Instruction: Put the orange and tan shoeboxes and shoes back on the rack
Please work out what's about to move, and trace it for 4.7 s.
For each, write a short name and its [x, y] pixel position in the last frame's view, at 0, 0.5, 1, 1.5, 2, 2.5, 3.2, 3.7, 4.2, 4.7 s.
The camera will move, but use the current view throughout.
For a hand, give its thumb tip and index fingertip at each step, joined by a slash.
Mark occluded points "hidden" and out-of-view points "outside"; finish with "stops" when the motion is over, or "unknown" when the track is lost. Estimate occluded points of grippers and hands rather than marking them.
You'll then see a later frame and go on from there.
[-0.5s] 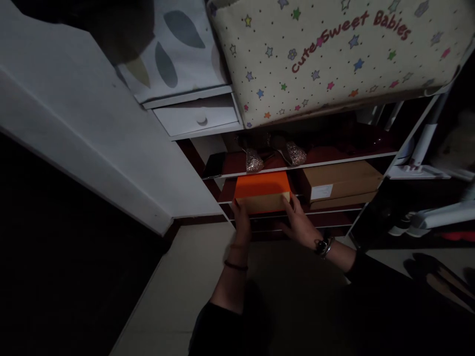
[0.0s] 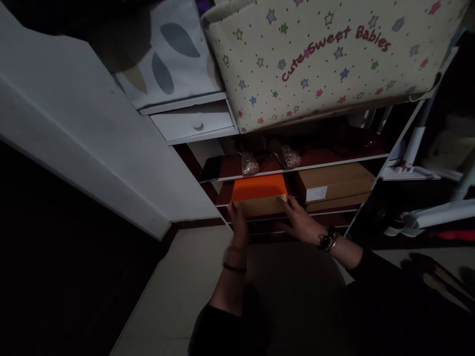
glittery high-heeled shoe: [249, 161] [249, 161] [247, 163] [242, 158] [248, 153] [250, 151] [253, 152] [259, 150] stops
glittery high-heeled shoe: [286, 155] [286, 155] [288, 156] [286, 153] [293, 147] [295, 144] [286, 145] [278, 148] stops
left hand: [239, 202]/[236, 198] [240, 201]/[228, 195] [256, 172]/[247, 171] [244, 159]/[237, 157] [253, 151]/[243, 145] [263, 157]/[242, 144] [264, 160]/[248, 144] [271, 158]/[258, 149] [269, 159]/[255, 148] [269, 157]/[247, 147]
right hand: [281, 225]/[276, 198] [292, 193]/[287, 182] [295, 172]/[292, 146] [281, 162]/[290, 141] [289, 151]/[302, 139] [297, 157]/[303, 139] [282, 163]/[297, 136] [277, 167]/[285, 141] [279, 167]/[284, 141] [306, 149]/[313, 129]

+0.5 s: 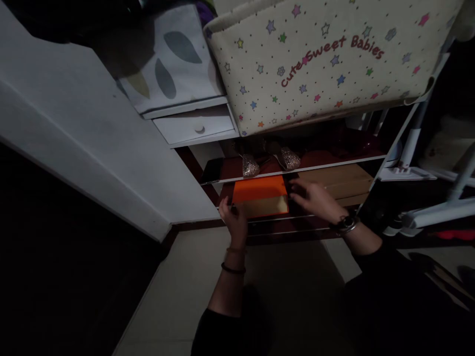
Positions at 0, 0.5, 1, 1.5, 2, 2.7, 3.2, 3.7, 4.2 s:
glittery high-heeled shoe: [249, 163] [248, 165] [242, 160] [248, 155] [251, 153] [253, 154] [259, 152] stops
glittery high-heeled shoe: [286, 157] [287, 157] [286, 154] [292, 149] [295, 146] [286, 147] [277, 150] stops
left hand: [241, 202]/[229, 196] [256, 174]/[248, 173] [245, 161]/[238, 158] [253, 152]/[243, 147] [263, 158]/[242, 146] [264, 161]/[249, 145] [271, 160]/[258, 151] [269, 161]/[255, 150] [269, 159]/[247, 148]
right hand: [292, 194]/[287, 183] [294, 173]/[292, 148] [281, 163]/[289, 143] [288, 153]/[301, 140] [296, 158]/[302, 141] [281, 164]/[296, 138] [277, 168]/[285, 143] [279, 168]/[284, 142] [305, 150]/[312, 131]

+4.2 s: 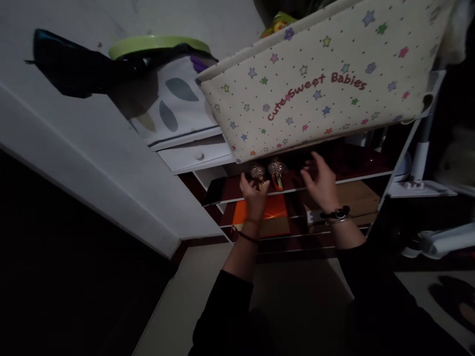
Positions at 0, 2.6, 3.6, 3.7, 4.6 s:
dark red shoe: [338, 160] [312, 162] stops
dark red shoe: [367, 160] [343, 160] [332, 159] stops
left hand: [268, 180]/[247, 170] [309, 154]/[301, 157] [323, 162]/[307, 161] [322, 163]/[307, 160] [319, 168]/[304, 158]
right hand: [303, 172]/[310, 152] [333, 168]/[343, 152] [328, 171]/[336, 152] [327, 170]/[336, 152] [331, 168]/[336, 152]

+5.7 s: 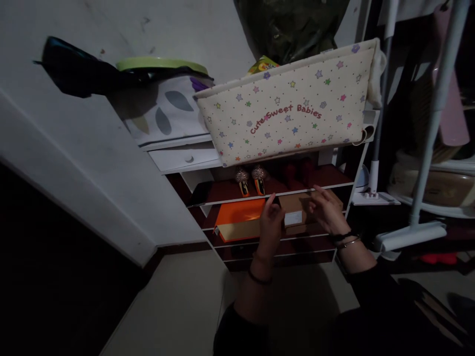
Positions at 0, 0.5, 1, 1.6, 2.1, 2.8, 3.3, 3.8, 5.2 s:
tan UGG shoebox: [303, 212] [303, 212] [303, 212] [303, 212] [303, 212] [303, 212] [313, 205] [320, 207] [335, 245]
left hand: [286, 209]/[275, 194] [271, 252]/[241, 192] [271, 263]/[242, 200] [275, 255]/[268, 228] [303, 264]/[292, 266] [307, 266]/[302, 255] [299, 241]/[291, 229] [298, 238]/[300, 233] [267, 239]/[279, 234]
right hand: [310, 195]/[313, 186] [308, 231]/[317, 176] [314, 245]/[320, 185] [317, 238]/[318, 194] [290, 259]/[303, 266] [300, 260]/[296, 264] [316, 225]/[314, 207] [312, 238]/[306, 220] [377, 285]/[387, 230]

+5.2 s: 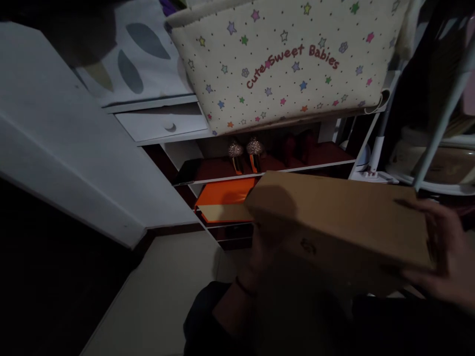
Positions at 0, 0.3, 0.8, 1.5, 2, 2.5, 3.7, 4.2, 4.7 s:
orange shoebox: [224, 200] [224, 200] [224, 200] [224, 200] [224, 200] [229, 201] [225, 256] [244, 236] [242, 214]
tan UGG shoebox: [338, 222] [333, 228] [328, 229] [307, 192] stops
left hand: [262, 219]/[276, 214] [271, 222]/[273, 220] [271, 222]/[266, 219] [291, 226]/[286, 214] [246, 222]/[248, 221] [218, 222]/[230, 219] unknown
right hand: [385, 262]/[400, 205] [383, 217]/[376, 210] [378, 217]/[368, 215] [347, 213]/[353, 210] [316, 219]/[317, 220] [253, 225]/[245, 201] [253, 287]/[240, 271] [268, 263]/[285, 221] [261, 233]/[261, 229]

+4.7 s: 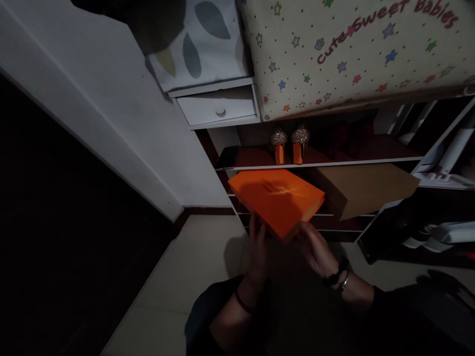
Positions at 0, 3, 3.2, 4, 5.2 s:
orange shoebox: [278, 202] [269, 193] stops
left hand: [262, 222]/[255, 209] [239, 210]/[238, 203] [240, 209]/[240, 203] [339, 268]/[348, 245] unknown
right hand: [300, 223]/[298, 220] [277, 152]/[263, 143] [294, 162]/[282, 147] [330, 267]/[321, 267] [334, 284]/[321, 282]

